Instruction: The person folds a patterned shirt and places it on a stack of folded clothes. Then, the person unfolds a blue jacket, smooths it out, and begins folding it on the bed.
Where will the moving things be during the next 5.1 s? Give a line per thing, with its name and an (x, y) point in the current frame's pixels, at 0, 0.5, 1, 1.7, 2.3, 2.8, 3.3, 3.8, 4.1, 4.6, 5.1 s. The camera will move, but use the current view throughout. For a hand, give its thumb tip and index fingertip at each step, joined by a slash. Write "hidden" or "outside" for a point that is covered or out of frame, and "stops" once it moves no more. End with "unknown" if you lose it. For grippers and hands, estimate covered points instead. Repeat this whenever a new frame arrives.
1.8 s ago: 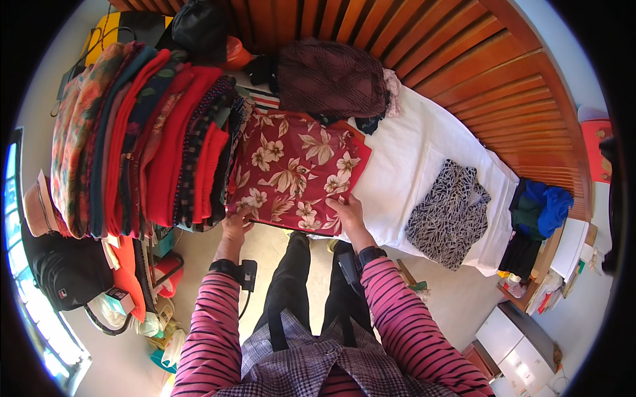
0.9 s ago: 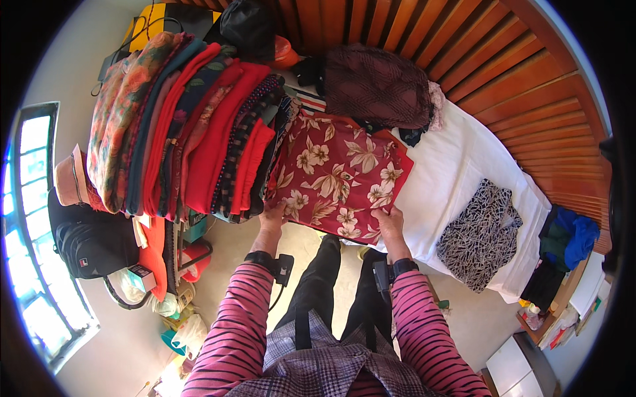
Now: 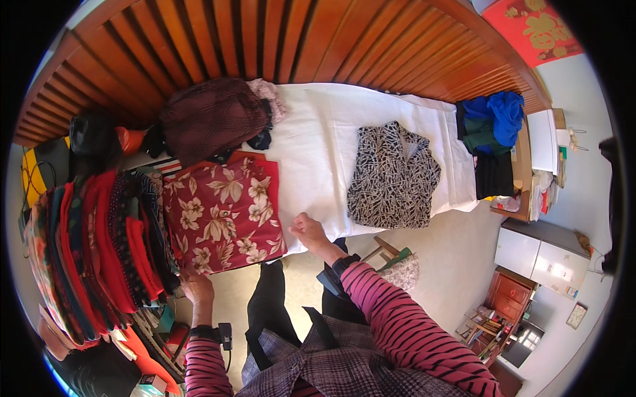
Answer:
black and white patterned shirt: (393, 178) (393, 178) (388, 178) (386, 177) (389, 177) (387, 176) (384, 177) (384, 177) (382, 179) (377, 180) (388, 176)
left hand: (199, 274)/(190, 262) (330, 230)/(324, 217) (326, 211)/(325, 209) (327, 204)/(327, 201) (349, 152)/(338, 135) (342, 147)/(343, 144) (343, 174)/(335, 165) (337, 192)/(331, 189) (340, 209)/(337, 212) (337, 223)/(336, 215) (344, 210)/(344, 200)
right hand: (288, 227)/(295, 222) (409, 210)/(417, 203) (404, 209)/(407, 208) (427, 175)/(423, 176) (419, 171)/(416, 168) (423, 170)/(418, 163) (412, 183)/(416, 175) (412, 211)/(417, 211) (416, 214)/(416, 219) (413, 225)/(409, 219) (424, 193)/(426, 181)

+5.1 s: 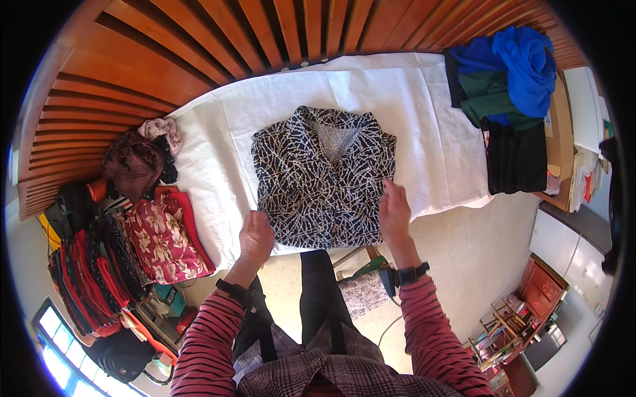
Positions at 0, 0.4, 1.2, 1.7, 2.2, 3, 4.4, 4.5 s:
black and white patterned shirt: (324, 180) (321, 179) (325, 179) (328, 177) (220, 220) (170, 228) (159, 235) (159, 235)
left hand: (269, 227)/(265, 217) (286, 235)/(277, 215) (278, 219)/(259, 209) (286, 190)/(281, 178) (189, 239)/(183, 223) (160, 260)/(147, 254) (168, 241)/(140, 223) (168, 241)/(141, 221)
right hand: (384, 198)/(386, 180) (363, 151)/(368, 129) (373, 196)/(389, 192) (375, 175)/(373, 168) (261, 210)/(261, 199) (192, 246)/(198, 232) (196, 236)/(178, 202) (196, 235)/(179, 201)

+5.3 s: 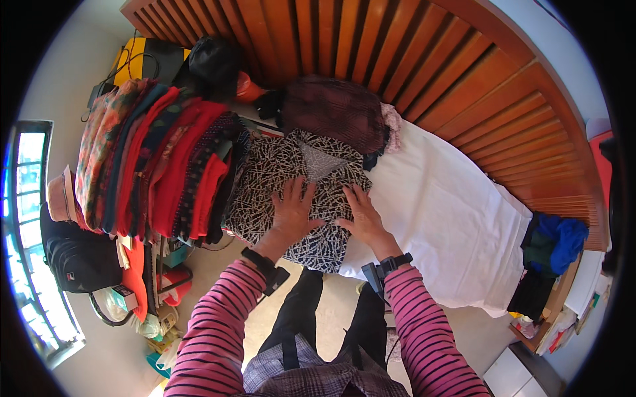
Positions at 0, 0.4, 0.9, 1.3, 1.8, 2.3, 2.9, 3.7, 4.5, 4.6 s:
maroon checked garment bundle: (334, 113) (334, 113) (334, 113) (330, 108) (366, 100) (370, 121) stops
left hand: (314, 219)/(307, 182) (322, 230)/(313, 185) (323, 230)/(313, 184) (330, 231)/(317, 186) (329, 230)/(317, 185) unknown
right hand: (339, 224)/(349, 188) (398, 254)/(404, 233) (395, 197)/(388, 176) (366, 144)/(355, 130) (421, 104)/(423, 100) (417, 198)/(426, 176) (420, 268)/(434, 233) (417, 266)/(431, 232) (456, 275)/(457, 260) (457, 275)/(458, 260)

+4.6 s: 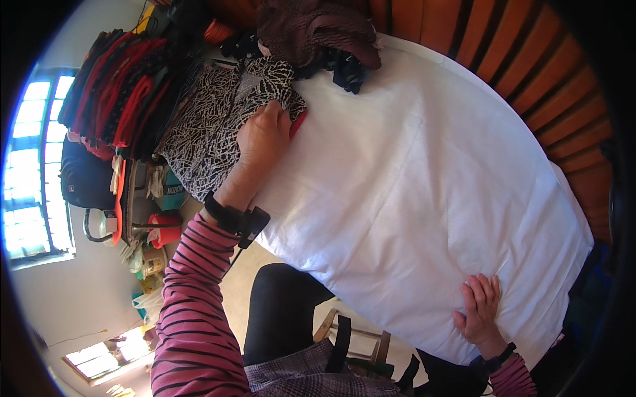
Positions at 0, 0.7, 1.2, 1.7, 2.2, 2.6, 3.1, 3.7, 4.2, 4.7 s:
black and white patterned shirt: (228, 122) (204, 156) (204, 156) (204, 156) (204, 156) (204, 156) (204, 156) (212, 144) (214, 142) (226, 139)
left hand: (282, 125)/(279, 117) (271, 180)/(243, 155) (241, 156)/(210, 139) (226, 141)/(197, 132) (199, 145)/(183, 143) (230, 186)/(227, 182) (247, 187)/(248, 191) (238, 177)/(244, 177) (244, 186)/(247, 179) (244, 196)/(242, 190)
right hand: (456, 311)/(466, 286) (466, 296)/(473, 274) (469, 296)/(477, 274) (469, 299)/(479, 276) stops

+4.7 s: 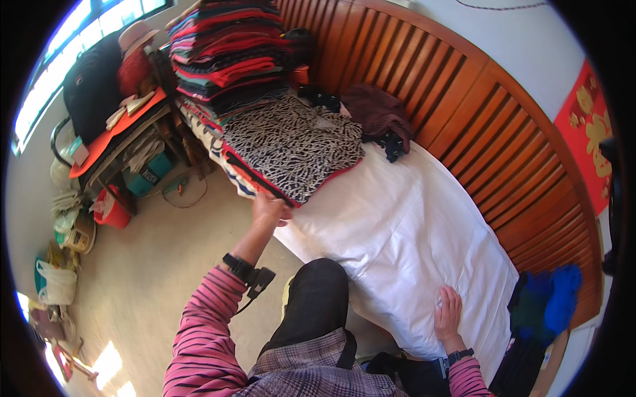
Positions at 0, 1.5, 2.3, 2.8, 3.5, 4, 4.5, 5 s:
black and white patterned shirt: (292, 148) (279, 131) (285, 141) (288, 144) (301, 139) stops
left hand: (277, 198)/(274, 194) (324, 142)/(320, 138) (333, 158)/(331, 148) (336, 164)/(334, 148) (310, 166)/(309, 150) (298, 193)/(301, 171) (331, 252)/(353, 210) (319, 242)/(345, 197)

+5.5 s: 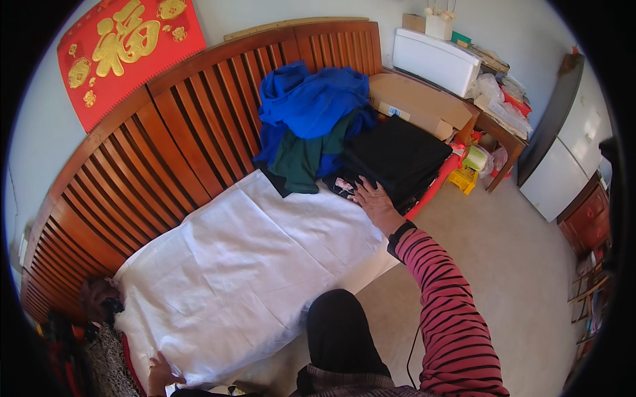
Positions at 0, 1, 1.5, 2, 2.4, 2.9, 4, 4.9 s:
blue jacket: (312, 100) (312, 100) (312, 100) (312, 100) (312, 100) (309, 99) (283, 241) (200, 243)
left hand: (185, 385)/(154, 352) (184, 392)/(152, 356) (186, 389)/(153, 357) (190, 383)/(160, 355) (193, 381)/(164, 356) (196, 382)/(165, 357) (192, 374)/(164, 354) (108, 296)/(111, 304)
right hand: (362, 205)/(355, 194) (368, 195)/(351, 182) (364, 188)/(355, 177) (381, 211)/(378, 204) (322, 154)/(317, 148) (306, 122)/(306, 123) (328, 200)/(335, 178) (294, 125)/(293, 125)

